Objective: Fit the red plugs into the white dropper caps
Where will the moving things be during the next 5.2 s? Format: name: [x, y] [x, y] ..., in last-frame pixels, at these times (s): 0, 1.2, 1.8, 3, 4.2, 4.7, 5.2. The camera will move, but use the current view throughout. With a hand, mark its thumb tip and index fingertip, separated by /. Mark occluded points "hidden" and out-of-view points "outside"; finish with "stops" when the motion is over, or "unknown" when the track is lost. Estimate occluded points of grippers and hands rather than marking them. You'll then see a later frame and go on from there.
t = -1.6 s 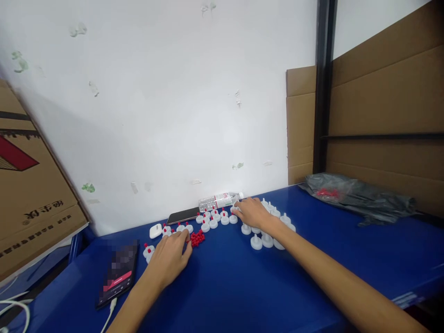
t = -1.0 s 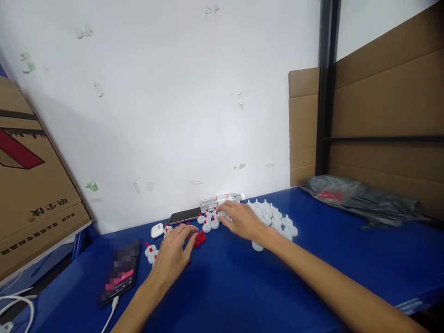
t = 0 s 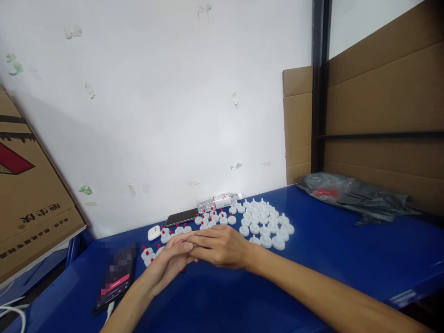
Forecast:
white dropper cap: hidden hidden hidden [244, 223] [222, 227] [209, 238] [207, 235]
left hand: [194, 245]/[207, 232] [186, 246]/[185, 254] [191, 261]/[188, 262] [197, 246]/[203, 245] [197, 241]/[202, 238] [201, 244]/[206, 240] [201, 238]/[200, 240]
right hand: [197, 253]/[192, 252] [215, 232]/[220, 233] [220, 229]/[227, 235] [244, 237]/[245, 223] [222, 234]/[214, 225] [210, 240]/[204, 236] [205, 237]/[203, 238]

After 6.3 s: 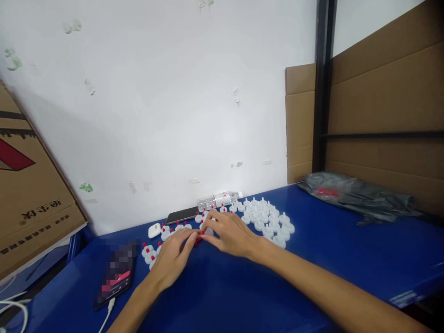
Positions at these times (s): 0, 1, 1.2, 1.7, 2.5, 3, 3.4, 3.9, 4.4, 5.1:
white dropper cap: [209, 232] [215, 240] stops
white dropper cap: hidden hidden [230, 208] [204, 228] [203, 230] [198, 237] [208, 229] [219, 221] [220, 229] [220, 229]
small red plug: [200, 234] [214, 233] stops
small red plug: hidden hidden hidden [198, 234] [199, 232] [193, 235] [202, 231] [211, 227] [218, 223] [218, 223]
left hand: [198, 234]/[204, 237] [196, 244]/[200, 246] [195, 244]/[198, 248] [194, 235]/[198, 232] [197, 234]/[200, 231] [193, 232]/[201, 223] [196, 243]/[204, 237] [195, 240]/[200, 240] [194, 244]/[199, 237] [195, 244]/[200, 242]
right hand: [205, 236]/[205, 232] [225, 207]/[230, 213] [224, 204]/[226, 208] [211, 232]/[202, 232] [212, 237]/[211, 244] [203, 243]/[200, 248] [200, 248]/[194, 255] [217, 215]/[218, 217] [230, 199]/[232, 207] [231, 203]/[234, 208]

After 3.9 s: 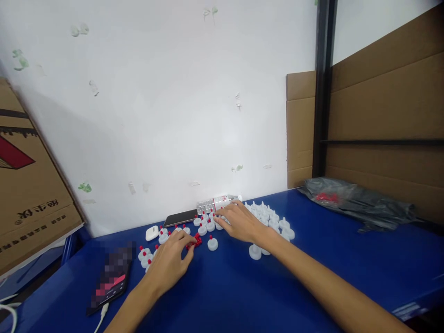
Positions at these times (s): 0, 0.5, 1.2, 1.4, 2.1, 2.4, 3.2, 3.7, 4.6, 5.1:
white dropper cap: [218, 225] [217, 234] stops
white dropper cap: hidden hidden hidden [234, 201] [218, 212] [203, 231] [201, 233] [204, 237] [198, 236] [194, 236]
small red plug: hidden hidden hidden hidden [191, 232] [196, 232] [204, 242] hidden hidden hidden
left hand: [193, 244]/[198, 244] [191, 248]/[197, 241] [192, 248]/[198, 246] [194, 249]/[197, 251] [191, 236]/[192, 233] [195, 236]/[197, 228] [201, 244]/[205, 239] [205, 249]/[214, 245] [210, 255]/[206, 249] [203, 242]/[205, 239]
right hand: [216, 219]/[217, 221] [229, 202]/[231, 211] [229, 207]/[233, 212] [229, 205]/[232, 212] [217, 213]/[213, 213] [210, 236]/[211, 240] [208, 240]/[195, 230] [211, 237]/[189, 228] [201, 250]/[182, 247] [199, 243]/[193, 236]

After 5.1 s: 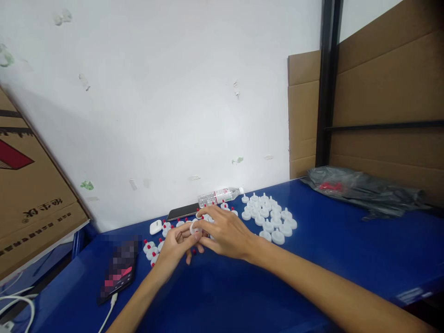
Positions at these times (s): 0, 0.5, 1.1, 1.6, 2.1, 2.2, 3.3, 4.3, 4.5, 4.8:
white dropper cap: hidden hidden hidden hidden hidden hidden [203, 221] [216, 208] [215, 209] [214, 212]
left hand: [205, 234]/[206, 231] [205, 239]/[205, 234] [190, 233]/[196, 226] [185, 239]/[199, 226] [187, 235]/[199, 224] [189, 235]/[199, 223] [202, 217]/[200, 215] [180, 217]/[184, 221] [179, 220]/[184, 222] [182, 221]/[185, 224]
right hand: [200, 235]/[194, 229] [200, 237]/[195, 238] [225, 217]/[231, 217] [220, 218]/[226, 220] [221, 217]/[226, 221] [220, 217]/[226, 221] [199, 233]/[193, 210] [214, 210]/[209, 203] [212, 212]/[208, 205] [211, 214]/[206, 206]

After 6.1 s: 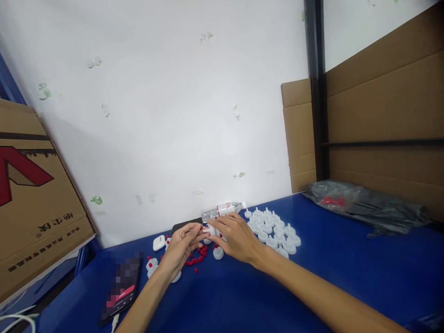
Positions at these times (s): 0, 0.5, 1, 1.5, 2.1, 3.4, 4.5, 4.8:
white dropper cap: [212, 230] [210, 233] [208, 238] [219, 244] [230, 249] stops
small red plug: [203, 228] [203, 232] [201, 237] [216, 239] [229, 242] stops
left hand: [202, 227]/[202, 227] [202, 231]/[203, 224] [201, 236]/[209, 219] [210, 241]/[211, 221] [201, 236]/[207, 232] [198, 237]/[198, 236] [198, 241]/[199, 240] [198, 240]/[199, 242]
right hand: [210, 237]/[206, 222] [207, 242]/[204, 225] [205, 245]/[200, 232] [206, 245]/[201, 242] [235, 213]/[235, 218] [234, 209]/[238, 217] [250, 236]/[249, 228] [246, 232]/[250, 230]

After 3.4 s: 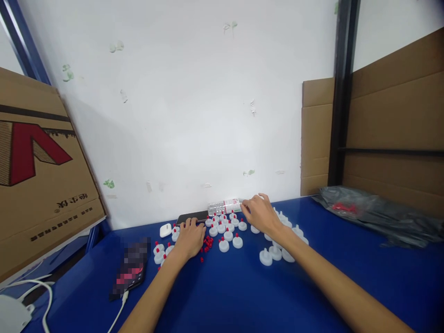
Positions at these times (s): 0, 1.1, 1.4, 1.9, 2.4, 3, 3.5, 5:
white dropper cap: [255, 229] [254, 228] [253, 228] [243, 217] [233, 216] [224, 217] [223, 219] [221, 234]
left hand: [204, 228]/[203, 227] [204, 232]/[204, 231] [204, 231]/[204, 233] [204, 222]/[205, 223] [213, 220]/[214, 219] [218, 220]/[219, 218] [219, 220]/[218, 217] [215, 239]/[211, 245]
right hand: [243, 204]/[246, 213] [257, 233]/[255, 225] [253, 229]/[257, 227] [242, 217]/[246, 215] [233, 221]/[230, 213] [225, 223]/[222, 214] [224, 224]/[220, 214] [221, 241]/[219, 238]

